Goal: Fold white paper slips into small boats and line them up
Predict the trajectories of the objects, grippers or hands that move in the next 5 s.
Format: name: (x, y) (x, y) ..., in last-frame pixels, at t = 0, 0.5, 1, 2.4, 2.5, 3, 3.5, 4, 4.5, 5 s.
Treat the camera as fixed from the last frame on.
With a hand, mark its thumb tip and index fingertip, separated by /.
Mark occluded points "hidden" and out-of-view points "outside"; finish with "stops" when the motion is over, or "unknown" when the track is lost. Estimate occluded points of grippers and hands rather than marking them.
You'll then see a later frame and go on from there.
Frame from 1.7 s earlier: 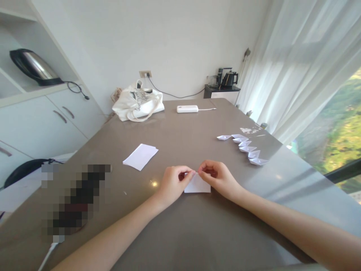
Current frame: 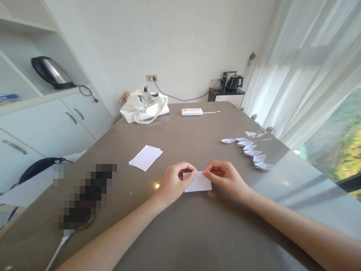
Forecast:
white folded paper slip: (199, 182) (203, 177) (206, 175) (207, 184) (206, 182) (202, 181) (203, 182) (205, 181) (206, 177) (205, 177)
left hand: (197, 171)/(198, 175) (193, 168)/(192, 172) (192, 168)/(196, 159) (200, 177)/(199, 181) (199, 176)/(198, 178) (200, 172)/(197, 173) (200, 173)/(200, 176) (201, 173)/(201, 177) (201, 171)/(200, 177) (201, 171)/(199, 181)
right hand: (203, 172)/(205, 177) (207, 167)/(211, 172) (210, 163)/(213, 168) (204, 174)/(202, 176) (204, 173)/(202, 177) (202, 173)/(200, 176) (202, 172)/(200, 177) (204, 171)/(202, 176) (206, 168)/(204, 173) (207, 169)/(204, 173)

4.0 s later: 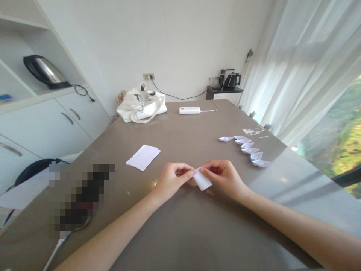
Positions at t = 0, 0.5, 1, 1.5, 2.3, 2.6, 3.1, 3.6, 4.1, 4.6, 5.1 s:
white folded paper slip: (202, 179) (203, 175) (202, 175) (202, 174) (203, 172) (201, 173) (202, 193) (205, 176) (200, 187) (195, 181) (199, 179)
left hand: (198, 171)/(198, 175) (198, 169)/(197, 176) (198, 169)/(196, 179) (201, 171)/(197, 183) (203, 175)/(201, 189) (200, 174)/(199, 187) (204, 181)/(195, 199) (202, 179)/(199, 193) (199, 173)/(198, 178) (194, 169)/(190, 173) (200, 173)/(197, 168)
right hand: (201, 169)/(199, 174) (203, 167)/(201, 171) (204, 167)/(202, 171) (204, 165)/(202, 170) (206, 164)/(204, 168) (204, 165)/(204, 170) (198, 177)/(200, 184) (207, 159)/(208, 166) (197, 175)/(200, 181) (199, 171)/(203, 181) (200, 171)/(199, 171)

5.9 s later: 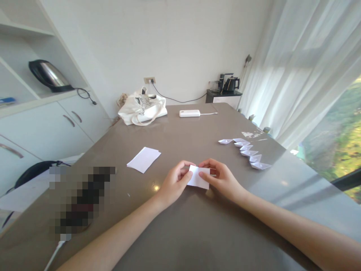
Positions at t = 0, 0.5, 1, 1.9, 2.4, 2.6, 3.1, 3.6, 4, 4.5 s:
white folded paper slip: (198, 177) (198, 181) (203, 181) (203, 184) (203, 185) (203, 186) (203, 186) (204, 184) (205, 181) (202, 185)
left hand: (195, 171)/(195, 167) (194, 171)/(190, 173) (199, 176)/(200, 178) (201, 178)/(203, 185) (202, 178)/(200, 186) (203, 179)/(200, 186) (204, 181)/(199, 188) (204, 182)/(201, 188) (204, 181)/(200, 187) (200, 177)/(192, 190)
right hand: (200, 172)/(199, 168) (198, 172)/(197, 175) (201, 170)/(199, 175) (199, 172)/(197, 176) (198, 174)/(198, 178) (197, 174)/(197, 178) (198, 174)/(197, 179) (199, 172)/(199, 177) (201, 169)/(200, 173) (198, 174)/(196, 173)

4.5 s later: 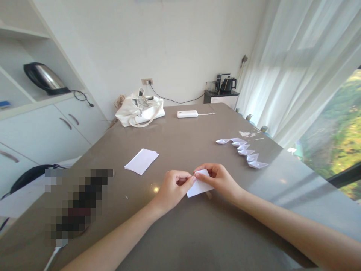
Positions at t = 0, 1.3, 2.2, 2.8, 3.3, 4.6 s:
white folded paper slip: (199, 185) (193, 179) (193, 178) (194, 179) (193, 179) (190, 178)
left hand: (198, 177)/(190, 191) (195, 170)/(198, 179) (194, 170)/(196, 179) (195, 170)/(197, 177) (196, 170)/(196, 175) (189, 166)/(188, 170)
right hand: (195, 175)/(194, 174) (199, 178)/(196, 178) (197, 172)/(195, 179) (196, 173)/(197, 180) (196, 173)/(196, 179) (197, 173)/(200, 183)

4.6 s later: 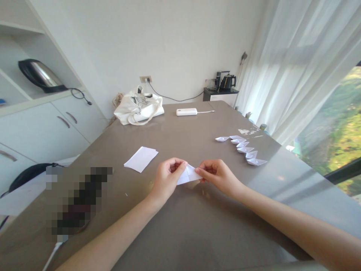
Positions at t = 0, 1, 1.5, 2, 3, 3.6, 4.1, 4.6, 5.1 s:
white folded paper slip: (189, 175) (194, 172) (193, 178) (194, 179) stops
left hand: (188, 163)/(187, 167) (193, 168)/(192, 174) (190, 180)/(192, 180) (190, 184)/(192, 182) (186, 184)/(187, 190) (188, 180)/(188, 184) (188, 174)/(188, 177) (190, 176)/(190, 179) (193, 180)/(193, 185)
right hand: (196, 170)/(199, 179) (197, 166)/(202, 176) (201, 178)/(198, 179) (201, 184)/(198, 182) (202, 190)/(199, 183) (200, 190)/(198, 182) (198, 187)/(198, 182) (200, 183)/(201, 184) (200, 181)/(199, 182)

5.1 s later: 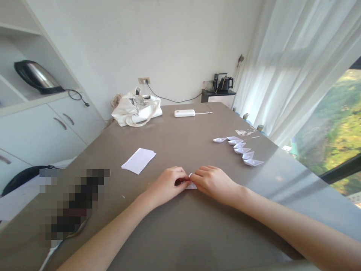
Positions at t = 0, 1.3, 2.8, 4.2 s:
white folded paper slip: (191, 183) (192, 182) (189, 174) (192, 181)
left hand: (190, 181)/(189, 186) (186, 180)/(187, 178) (190, 174)/(181, 182) (190, 184)/(188, 186)
right hand: (197, 182)/(196, 184) (200, 179)/(198, 177) (195, 172)/(198, 177) (196, 184)/(194, 186)

